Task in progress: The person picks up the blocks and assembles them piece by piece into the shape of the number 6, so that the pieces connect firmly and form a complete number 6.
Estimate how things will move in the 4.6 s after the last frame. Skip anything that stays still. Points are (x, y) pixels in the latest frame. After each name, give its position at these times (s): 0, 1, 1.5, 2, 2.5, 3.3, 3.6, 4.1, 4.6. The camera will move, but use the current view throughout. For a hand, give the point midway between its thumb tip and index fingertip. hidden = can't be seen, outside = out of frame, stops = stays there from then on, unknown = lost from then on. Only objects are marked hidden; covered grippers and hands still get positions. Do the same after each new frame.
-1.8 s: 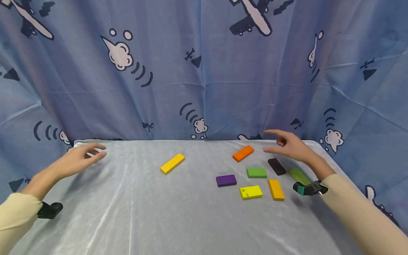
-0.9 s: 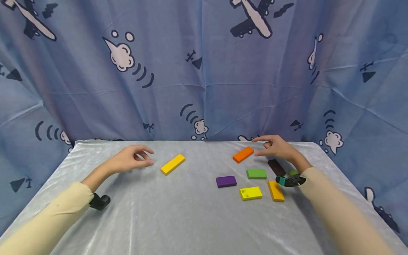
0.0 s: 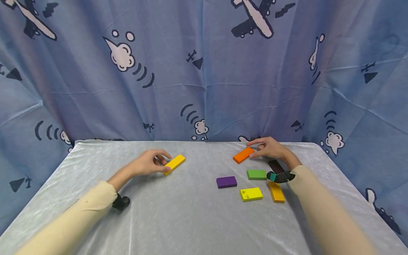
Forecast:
orange rectangular block: (244, 155) (241, 154) (238, 151) (231, 149) (219, 148) (208, 149) (203, 150) (199, 150) (196, 151)
right hand: (255, 151) (254, 153) (251, 150) (244, 148) (232, 148) (221, 148) (216, 149) (212, 149) (208, 149)

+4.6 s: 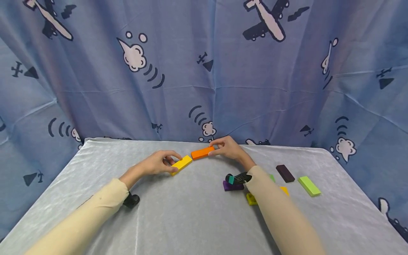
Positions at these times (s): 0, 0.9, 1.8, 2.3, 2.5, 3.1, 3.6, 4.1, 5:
right hand: (215, 151) (214, 151) (219, 152) (218, 152) (219, 152) (218, 151) (218, 150) (227, 146) (240, 150)

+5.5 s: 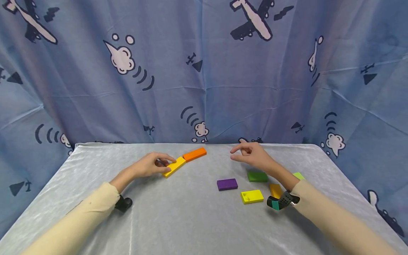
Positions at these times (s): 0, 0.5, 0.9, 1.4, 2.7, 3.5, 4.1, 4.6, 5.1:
purple rectangular block: (227, 184) (227, 184) (227, 184) (227, 184) (224, 182) (219, 180) (211, 181) (205, 182) (197, 182)
right hand: (238, 155) (240, 169) (236, 182) (234, 185) (229, 183) (225, 181) (216, 182) (210, 183) (202, 183)

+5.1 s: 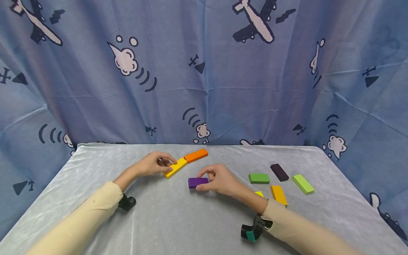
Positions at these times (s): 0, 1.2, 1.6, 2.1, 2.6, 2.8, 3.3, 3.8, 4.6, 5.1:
purple rectangular block: (198, 183) (182, 181) (178, 181) stops
right hand: (204, 184) (187, 182) (183, 182) (182, 181) (185, 180) (187, 181) (188, 181) (187, 181) (205, 176) (229, 173)

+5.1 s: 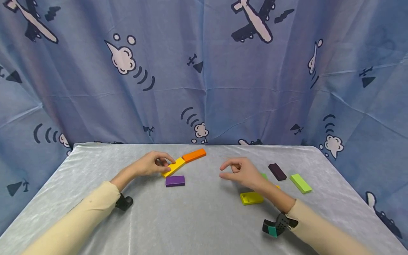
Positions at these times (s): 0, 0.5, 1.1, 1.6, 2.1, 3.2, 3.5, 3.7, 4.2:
green rectangular block: (263, 176) (263, 176) (263, 176) (263, 176) (258, 177) (257, 175) (251, 174) (247, 174) (234, 172)
right hand: (227, 173) (249, 176) (269, 174) (270, 177) (266, 178) (263, 177) (257, 175) (253, 175) (241, 173)

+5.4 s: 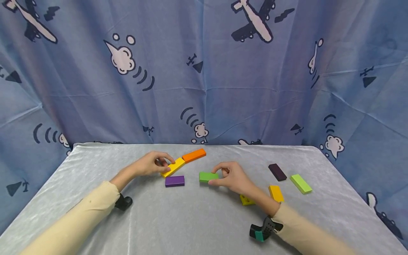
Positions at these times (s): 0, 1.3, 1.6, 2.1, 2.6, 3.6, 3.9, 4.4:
green rectangular block: (209, 177) (196, 182) stops
right hand: (217, 178) (203, 183) (203, 182) (202, 183) (205, 181) (237, 174) (247, 176) (265, 178)

